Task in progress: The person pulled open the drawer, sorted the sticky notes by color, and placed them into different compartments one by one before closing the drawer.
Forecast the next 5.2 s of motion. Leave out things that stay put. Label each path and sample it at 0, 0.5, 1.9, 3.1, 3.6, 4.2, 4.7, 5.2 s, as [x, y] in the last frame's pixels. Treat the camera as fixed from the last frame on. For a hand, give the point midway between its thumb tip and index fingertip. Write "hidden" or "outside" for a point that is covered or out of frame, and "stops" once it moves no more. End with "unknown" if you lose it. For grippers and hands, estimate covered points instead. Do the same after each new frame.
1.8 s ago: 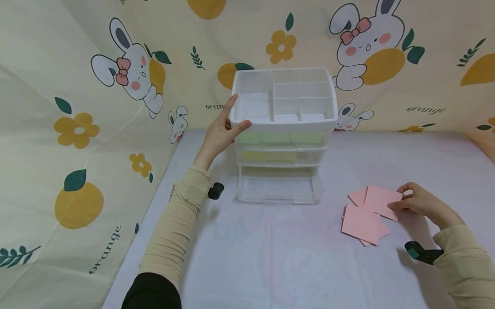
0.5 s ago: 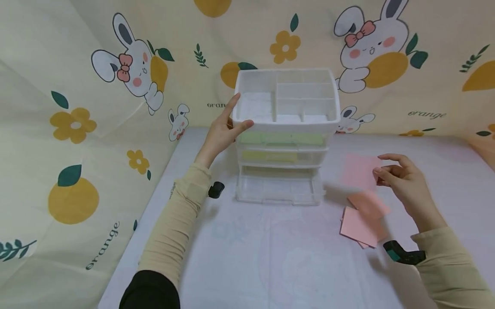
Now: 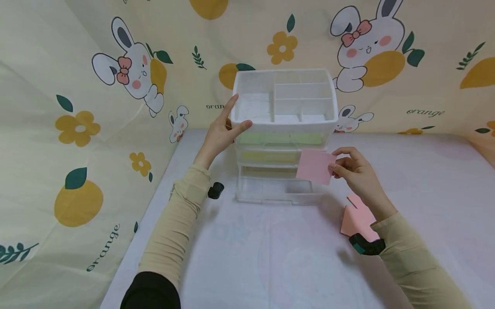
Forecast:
pink sticky note pad: [316, 167] [286, 171] [254, 184] stops
pink sticky note pad: [359, 202] [359, 202] [359, 202] [359, 202] [359, 202] [359, 202] [359, 202] [369, 200]
right hand: [334, 160] [302, 164] [271, 178] [280, 178] [312, 174] [355, 181] [374, 190] [377, 195]

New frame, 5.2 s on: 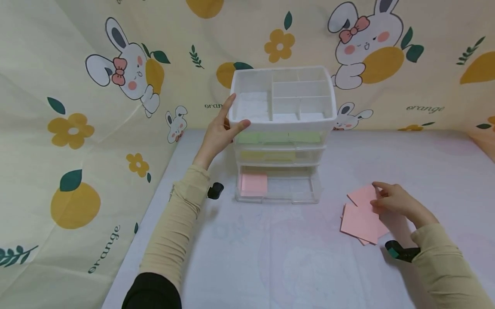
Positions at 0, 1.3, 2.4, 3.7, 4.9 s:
pink sticky note pad: [367, 199] [374, 193] [353, 169] [302, 173] [282, 182]
right hand: [377, 193] [387, 179] [371, 160] [321, 165] [301, 175]

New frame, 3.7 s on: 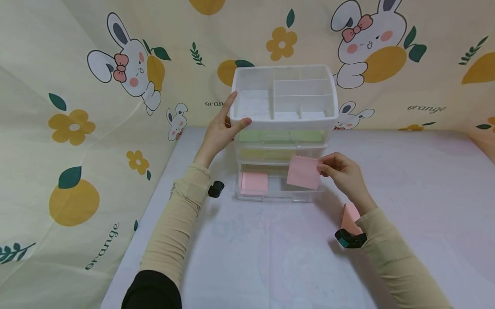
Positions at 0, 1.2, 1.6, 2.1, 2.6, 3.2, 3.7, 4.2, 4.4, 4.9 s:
pink sticky note pad: [304, 172] [283, 181] stops
pink sticky note pad: [351, 220] [351, 220] [351, 220] [351, 220] [351, 220] [351, 220] [351, 220] [362, 223] stops
right hand: [323, 164] [302, 174] [298, 176] [295, 174] [313, 171] [348, 186] [354, 204] [354, 208] stops

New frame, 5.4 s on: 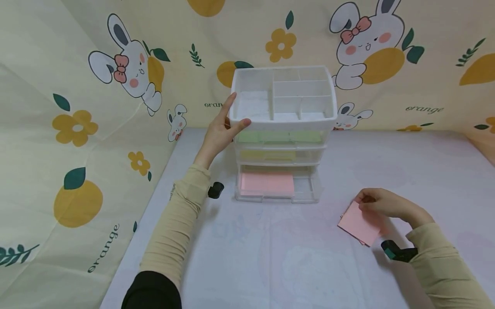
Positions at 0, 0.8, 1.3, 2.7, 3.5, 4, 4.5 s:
pink sticky note pad: [360, 223] [346, 207] [329, 183] [302, 179] [300, 181] stops
right hand: [361, 206] [355, 190] [346, 172] [316, 169] [315, 173] [313, 174] [323, 174]

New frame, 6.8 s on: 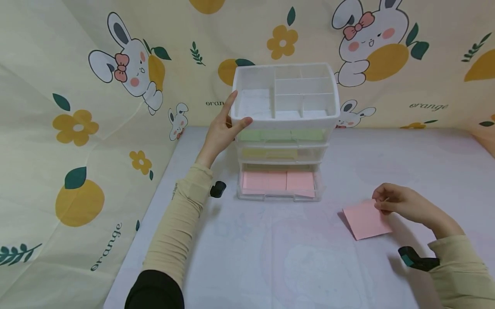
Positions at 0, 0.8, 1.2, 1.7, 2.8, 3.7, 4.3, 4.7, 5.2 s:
pink sticky note pad: [367, 220] [336, 182] [314, 167] [287, 172] [277, 179] stops
clear plastic drawer: [279, 185] [279, 185] [279, 185] [279, 185] [279, 185] [279, 185] [279, 185] [279, 182] [279, 171]
right hand: [378, 202] [359, 173] [338, 161] [307, 164] [295, 173] [294, 188] [291, 198] [289, 192] [286, 176]

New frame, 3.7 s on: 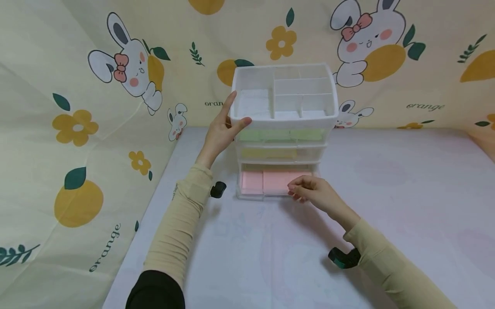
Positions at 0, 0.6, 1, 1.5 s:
clear plastic drawer: [278, 185] [278, 185] [278, 182] [278, 170]
right hand: [293, 187] [290, 198] [288, 191] [286, 175]

